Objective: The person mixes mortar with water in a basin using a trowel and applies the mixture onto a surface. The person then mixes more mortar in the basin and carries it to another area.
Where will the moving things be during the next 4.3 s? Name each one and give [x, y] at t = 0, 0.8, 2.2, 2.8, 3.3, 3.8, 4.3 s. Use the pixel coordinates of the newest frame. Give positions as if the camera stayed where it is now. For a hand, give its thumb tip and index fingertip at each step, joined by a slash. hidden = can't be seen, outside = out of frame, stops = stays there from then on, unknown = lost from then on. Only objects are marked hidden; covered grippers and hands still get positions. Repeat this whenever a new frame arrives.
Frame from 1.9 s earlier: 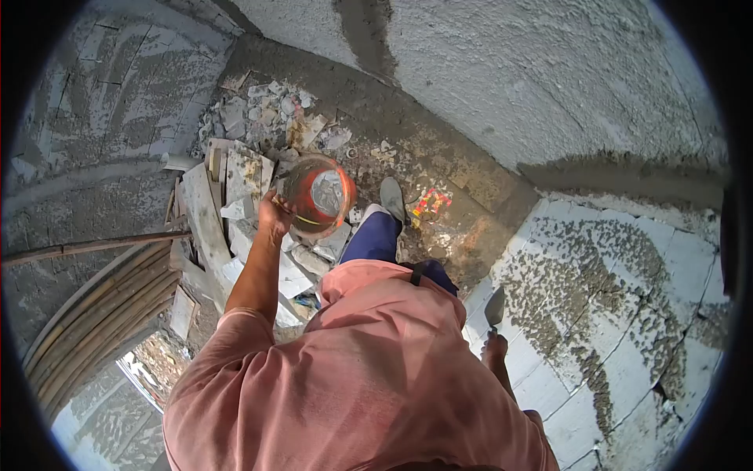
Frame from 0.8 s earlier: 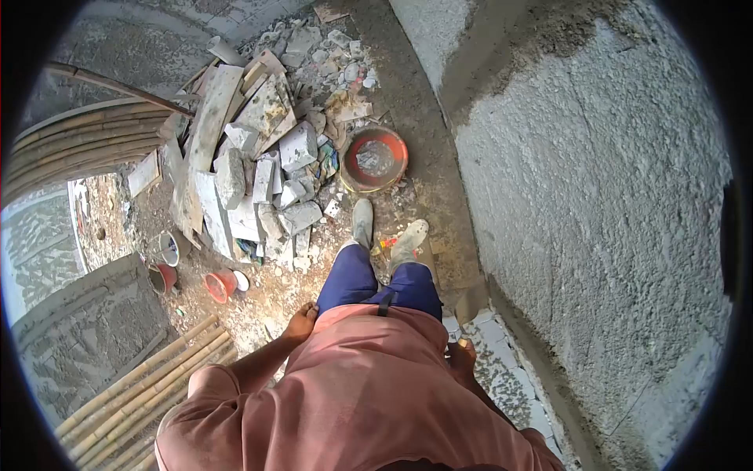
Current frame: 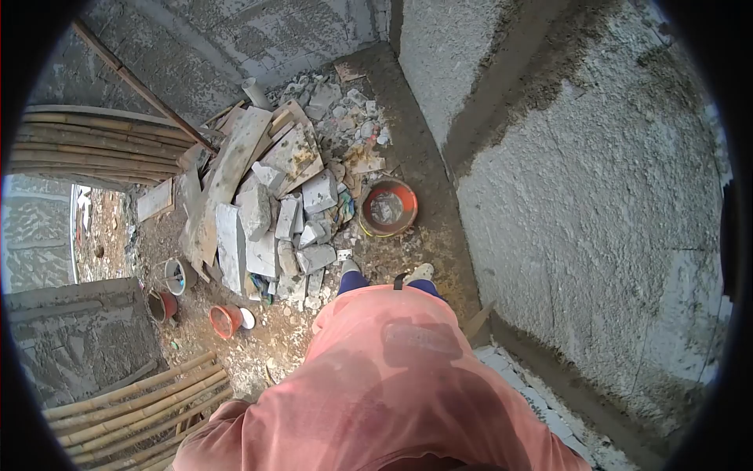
steel trowel with wooden handle: [476, 324] [466, 326] [475, 263] [433, 246] [434, 200] [438, 203] [424, 220]
left hand: [317, 356]/[318, 354] [305, 364]/[306, 363] [337, 367]/[333, 368] [430, 286]/[429, 284] [436, 278]/[436, 278] stops
right hand: [457, 343]/[463, 342] [448, 357]/[453, 356] [477, 287]/[481, 284] [441, 256]/[445, 254] [435, 209]/[440, 209] [438, 222]/[445, 219] [433, 225]/[437, 224]

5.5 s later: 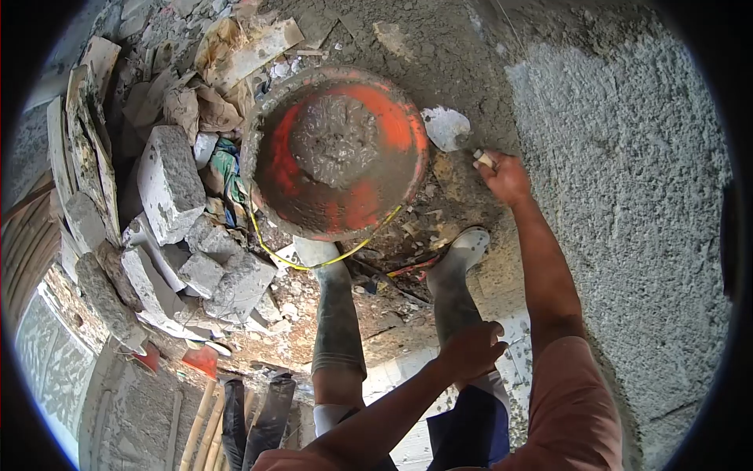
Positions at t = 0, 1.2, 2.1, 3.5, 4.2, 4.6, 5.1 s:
steel trowel with wooden handle: [454, 134] [450, 47] [425, 69] [450, 89] [446, 156] [505, 116] [425, 125]
left hand: [505, 346]/[498, 334] [508, 350]/[502, 341] [508, 346]/[502, 337] [507, 351]/[500, 341] [500, 363]/[490, 358] stops
right hand: [479, 164]/[486, 152] [468, 62]/[479, 61] [447, 84]/[457, 80] [462, 106]/[448, 119] [466, 186]/[472, 187] [505, 157]/[516, 152] [451, 145]/[443, 153]

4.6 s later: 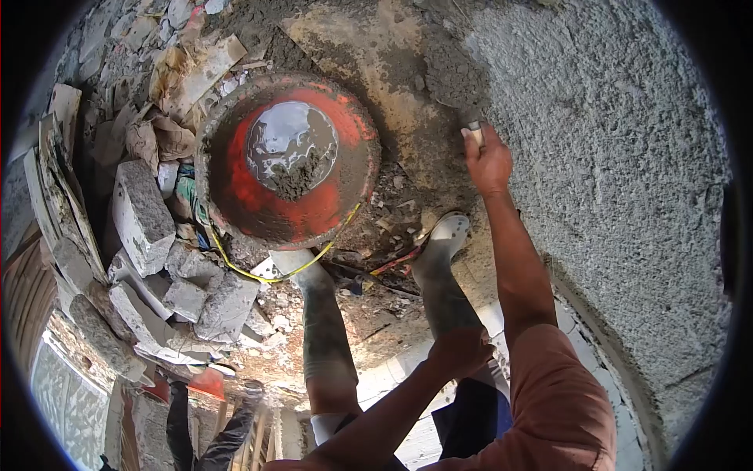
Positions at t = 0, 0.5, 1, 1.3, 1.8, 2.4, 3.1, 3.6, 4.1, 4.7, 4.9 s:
steel trowel with wooden handle: [460, 92] [375, 116] [438, 113] [432, 43] [318, 40] outside [349, 52] [350, 14] [273, 13] outside outside
left hand: [492, 346]/[483, 344] [490, 347]/[480, 347] [493, 350]/[483, 346] [493, 352]/[483, 346] [494, 349]/[486, 335] [494, 360]/[483, 343] [499, 354]/[494, 340] [503, 360]/[492, 344] [505, 357]/[499, 340] [508, 350]/[498, 334] [506, 350]/[497, 335]
right hand: [466, 135]/[478, 128] [405, 132]/[399, 142] [457, 145]/[464, 139] [447, 96]/[461, 84] [359, 60]/[374, 66] [275, 2]/[296, 2] [385, 71]/[400, 65] [375, 32]/[393, 25] [303, 28]/[320, 37] outside outside

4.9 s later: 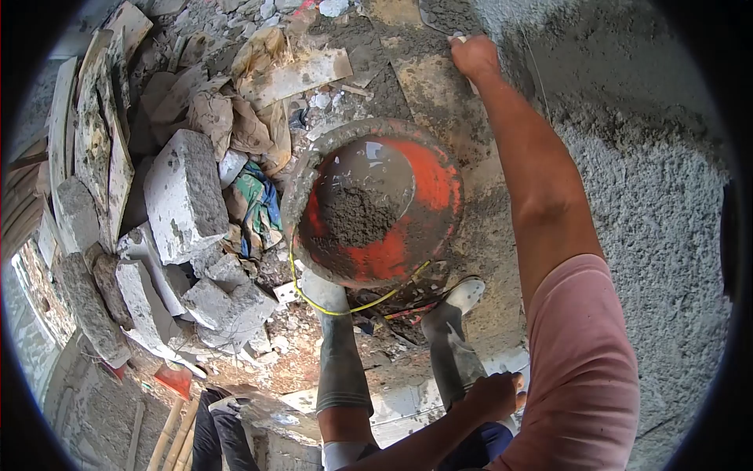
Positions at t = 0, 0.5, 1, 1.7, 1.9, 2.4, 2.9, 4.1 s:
steel trowel with wooden handle: [445, 19] [464, 95] [472, 58] [489, 115] [415, 93] [407, 53] [408, 45] [392, 20]
right hand: [452, 37]/[466, 45] [486, 138]/[493, 136] [478, 78]/[490, 79] [502, 157]/[510, 151] [450, 120]/[458, 117] [432, 79]/[442, 83] [434, 76]/[444, 85] [412, 45]/[419, 49]

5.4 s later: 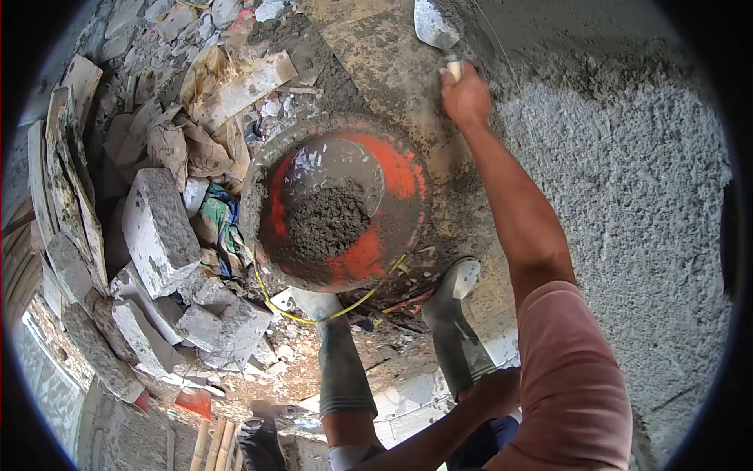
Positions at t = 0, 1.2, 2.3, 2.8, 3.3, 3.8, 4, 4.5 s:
steel trowel with wooden handle: [439, 32] [437, 232] [496, 301] [502, 275] [478, 277] [503, 254] [475, 246] [468, 220]
left hand: [521, 391]/[516, 380] [516, 398]/[506, 388] [456, 417]/[446, 409] [454, 419]/[444, 411] [457, 416]/[446, 410] [457, 415]/[446, 409] [459, 416]/[448, 411] [461, 413]/[452, 410]
right hand: [446, 71]/[460, 64] [461, 262]/[467, 249] [476, 303]/[475, 306] [479, 283]/[482, 286] [460, 303]/[466, 303] [492, 286]/[501, 283] [475, 278]/[482, 270] [471, 263]/[475, 251]

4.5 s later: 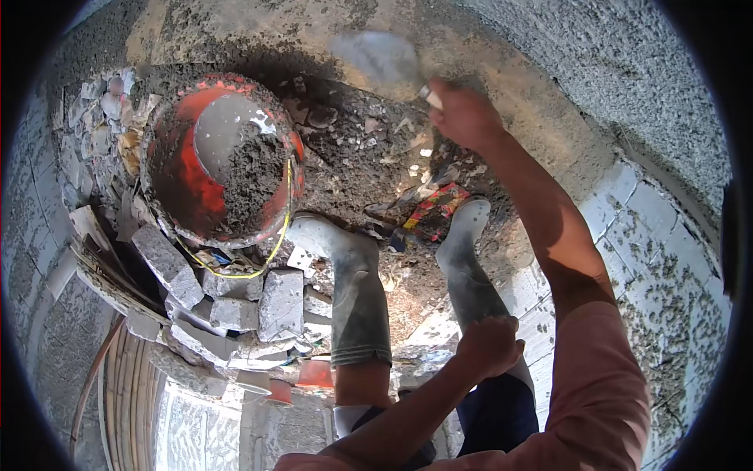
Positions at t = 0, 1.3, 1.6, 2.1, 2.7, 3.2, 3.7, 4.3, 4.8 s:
orange bucket with yellow handle: [224, 160] [224, 160] [224, 160] [224, 160] [222, 164] [170, 289] outside hidden hidden
steel trowel with wooden handle: [388, 64] [181, 67] [345, 78] [533, 228] [588, 393] [611, 443] [639, 430] hidden hidden
left hand: [517, 339]/[509, 333] [523, 353]/[514, 340] [522, 348]/[512, 336] [517, 338]/[507, 322] [193, 273]/[216, 237] [110, 385]/[125, 371] unknown
right hand: [436, 110]/[436, 93] [242, 40]/[233, 33] [399, 95]/[382, 71] [530, 281]/[538, 268] [559, 437]/[560, 427] [592, 460]/[590, 457] [613, 448]/[611, 443] unknown

